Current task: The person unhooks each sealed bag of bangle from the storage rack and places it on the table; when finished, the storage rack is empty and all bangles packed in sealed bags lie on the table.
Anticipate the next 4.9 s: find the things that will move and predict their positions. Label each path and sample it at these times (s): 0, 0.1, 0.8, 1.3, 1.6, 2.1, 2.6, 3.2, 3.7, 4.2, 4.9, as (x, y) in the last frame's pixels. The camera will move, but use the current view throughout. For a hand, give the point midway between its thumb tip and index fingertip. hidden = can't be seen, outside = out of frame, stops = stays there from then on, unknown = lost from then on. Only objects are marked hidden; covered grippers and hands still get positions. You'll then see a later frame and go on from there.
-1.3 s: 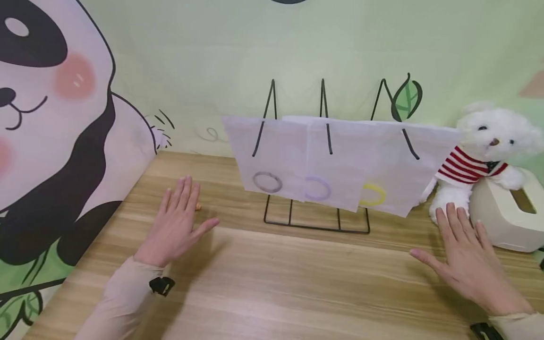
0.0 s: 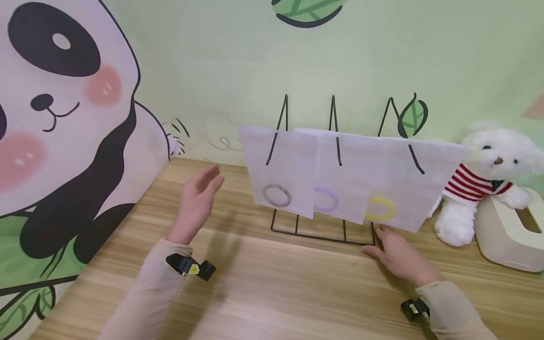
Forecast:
left hand: (222, 170) (225, 167) (241, 171) (239, 159) (241, 156) (240, 154) (238, 152) (239, 152) (239, 152) (241, 151) (250, 153)

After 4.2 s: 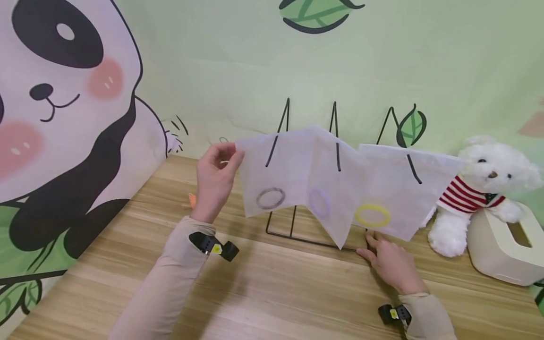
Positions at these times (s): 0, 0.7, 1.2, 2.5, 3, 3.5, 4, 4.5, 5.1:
sealed bag with gray bangle: (274, 173) (273, 174) (270, 178) (256, 195) (249, 203) (244, 211) (208, 234) (133, 261) (118, 253)
left hand: (240, 151) (249, 154) (245, 154) (235, 163) (232, 169) (227, 177) (190, 193) (124, 208) (103, 201)

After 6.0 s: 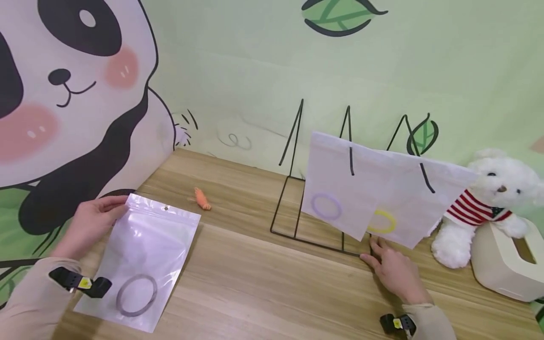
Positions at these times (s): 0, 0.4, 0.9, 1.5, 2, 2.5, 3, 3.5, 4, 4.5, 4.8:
sealed bag with gray bangle: (143, 262) (145, 263) (153, 264) (154, 265) (142, 268) stops
left hand: (138, 199) (150, 208) (153, 216) (158, 220) (168, 211) (228, 193) (275, 175) (295, 167) (301, 162) stops

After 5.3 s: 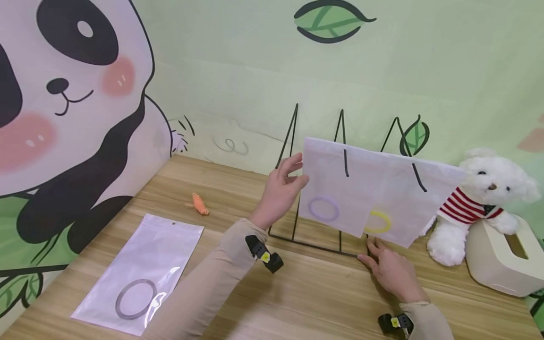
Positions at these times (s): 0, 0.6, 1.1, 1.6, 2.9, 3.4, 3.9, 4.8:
sealed bag with purple bangle: (337, 186) (337, 186) (337, 187) (338, 188) (334, 206) (335, 208) (328, 219) (265, 259)
left hand: (300, 165) (298, 164) (299, 163) (305, 165) (304, 176) (302, 181) (297, 189) (243, 210)

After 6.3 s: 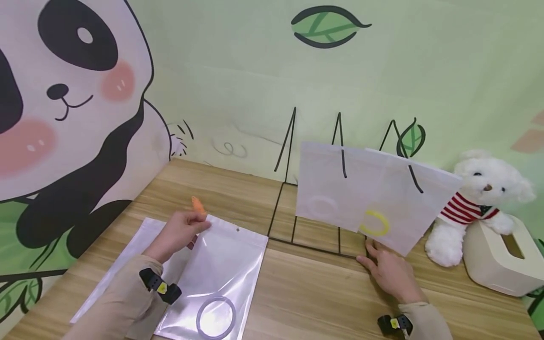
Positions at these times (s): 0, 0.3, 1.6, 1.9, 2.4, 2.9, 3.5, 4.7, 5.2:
sealed bag with purple bangle: (217, 281) (214, 287) (223, 294) stops
left hand: (212, 220) (208, 226) (212, 216) (229, 208) (261, 190) (289, 181) (296, 172) (303, 172) (306, 173)

